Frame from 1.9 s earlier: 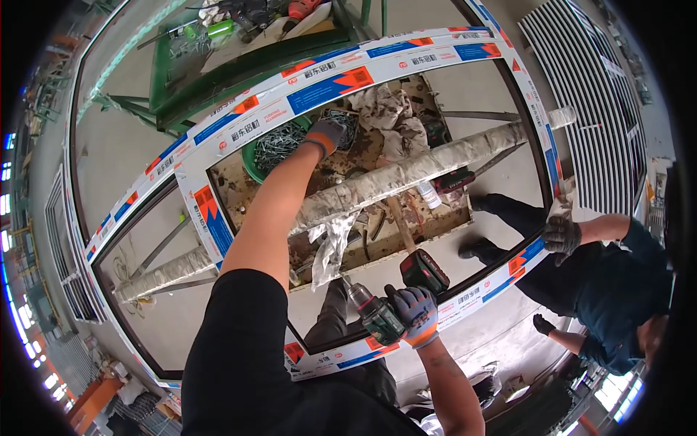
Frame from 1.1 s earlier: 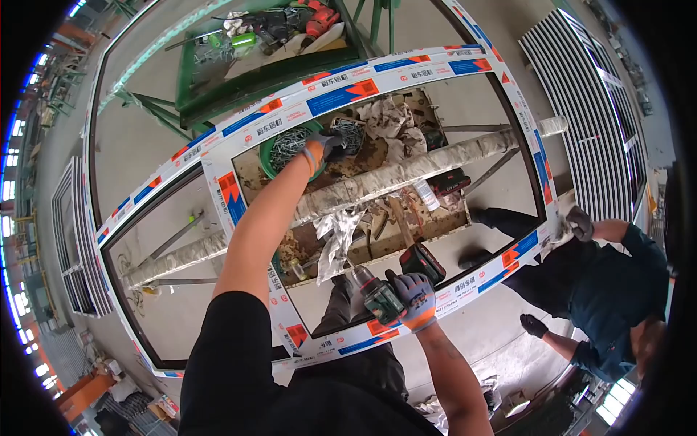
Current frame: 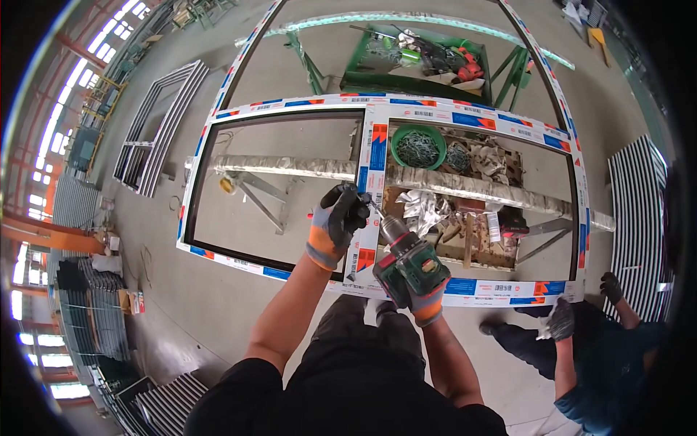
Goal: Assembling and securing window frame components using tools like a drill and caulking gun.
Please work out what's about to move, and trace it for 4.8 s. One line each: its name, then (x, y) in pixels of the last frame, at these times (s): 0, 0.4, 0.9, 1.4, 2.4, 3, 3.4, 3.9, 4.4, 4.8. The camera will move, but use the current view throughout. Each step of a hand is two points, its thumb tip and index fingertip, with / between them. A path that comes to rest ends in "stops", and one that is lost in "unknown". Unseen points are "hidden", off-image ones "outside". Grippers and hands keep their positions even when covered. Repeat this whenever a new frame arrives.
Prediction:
green cordless drill: (411, 265) (393, 254) (428, 237) (422, 177) (423, 163) (426, 165) (428, 168) (425, 164) stops
silver screw: (368, 201) (360, 192) (432, 163) (439, 137) (435, 125) (437, 126) (439, 130) (437, 126) stops
left hand: (358, 203)/(361, 192) (352, 175)/(359, 184) (390, 135)/(390, 135) (399, 92)/(396, 86) (383, 103)/(389, 84) (385, 107)/(391, 88) (387, 109)/(393, 89) (392, 104)/(393, 89) (386, 107)/(391, 88) (396, 100)/(392, 91)
right hand: (394, 274)/(397, 261) (375, 263)/(378, 252) (408, 231)/(402, 231) (420, 169)/(418, 165) (419, 154)/(415, 152) stops

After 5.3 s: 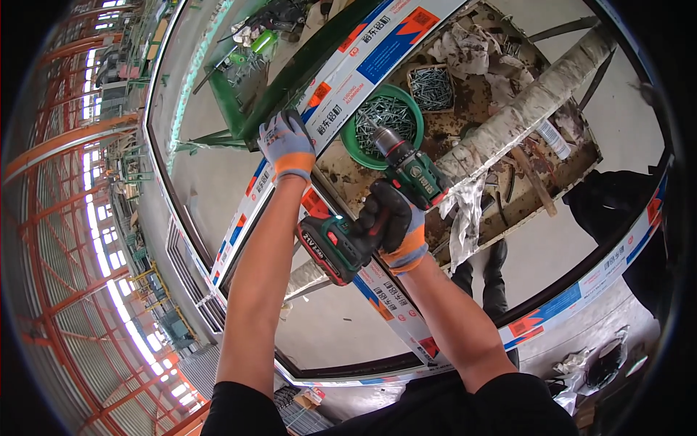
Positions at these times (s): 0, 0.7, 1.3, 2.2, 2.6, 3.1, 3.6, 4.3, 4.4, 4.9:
green cordless drill: (404, 184) (400, 176) (396, 168) (521, 313) (520, 373) (482, 412) outside (462, 390) (469, 386) (486, 347)
left hand: (294, 119)/(282, 114) (294, 118)/(284, 115) (295, 119)/(284, 116) (306, 125)/(280, 116) (399, 322)/(404, 306) (397, 399)/(406, 392) (370, 396)/(379, 391) (364, 396)/(371, 388) (368, 400)/(375, 390) (398, 377)/(404, 357)
right hand: (381, 187)/(377, 187) (381, 177)/(371, 177) (373, 171)/(368, 173) (495, 328)/(491, 317) (506, 379)/(508, 376) (470, 418)/(462, 413) outside/(418, 433) (455, 395)/(444, 390) (462, 391)/(451, 386) (476, 351)/(460, 342)

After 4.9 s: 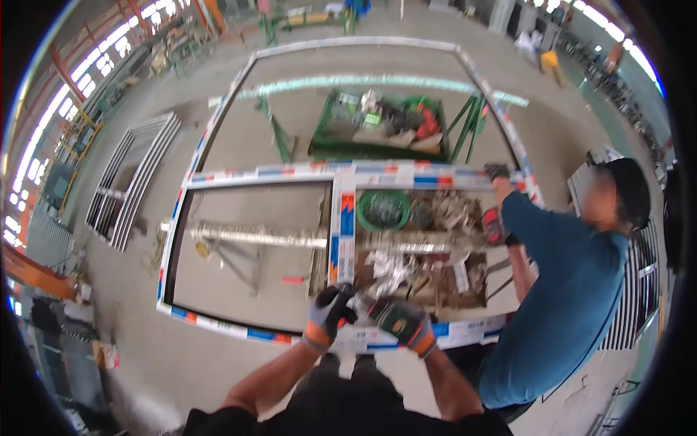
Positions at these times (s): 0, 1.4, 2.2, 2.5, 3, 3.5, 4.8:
green cordless drill: (393, 318) (399, 279) (401, 283) (402, 286) (398, 285) (394, 281) (402, 324)
left hand: (347, 293)/(352, 287) (352, 243)/(353, 237) (353, 243)/(355, 239) (353, 244)/(355, 240) (353, 246)/(355, 242) (354, 246)/(357, 241) (385, 213)/(386, 209)
right hand: (385, 320)/(379, 306) (396, 291)/(394, 272) (396, 293)/(390, 278) (394, 294)/(389, 282) (393, 294)/(384, 277) (389, 295)/(382, 274) (410, 326)/(414, 314)

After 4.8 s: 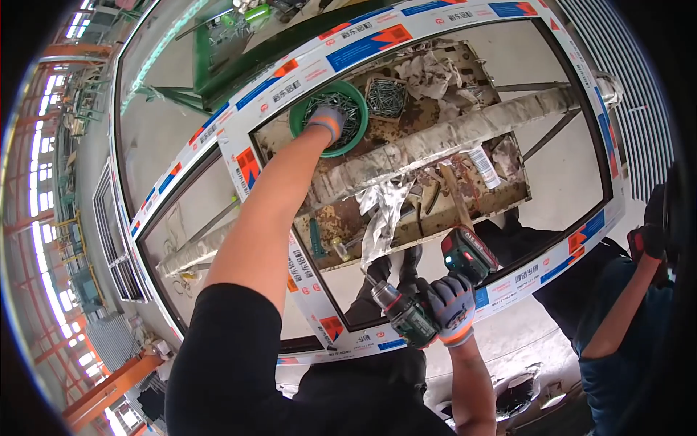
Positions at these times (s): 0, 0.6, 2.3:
green cordless drill: (416, 312) (425, 304) (380, 368)
left hand: (343, 126)/(343, 118) (336, 119)/(339, 105) (305, 364)/(306, 356)
right hand: (429, 307)/(430, 292) (428, 304)/(430, 283) (383, 374)/(379, 355)

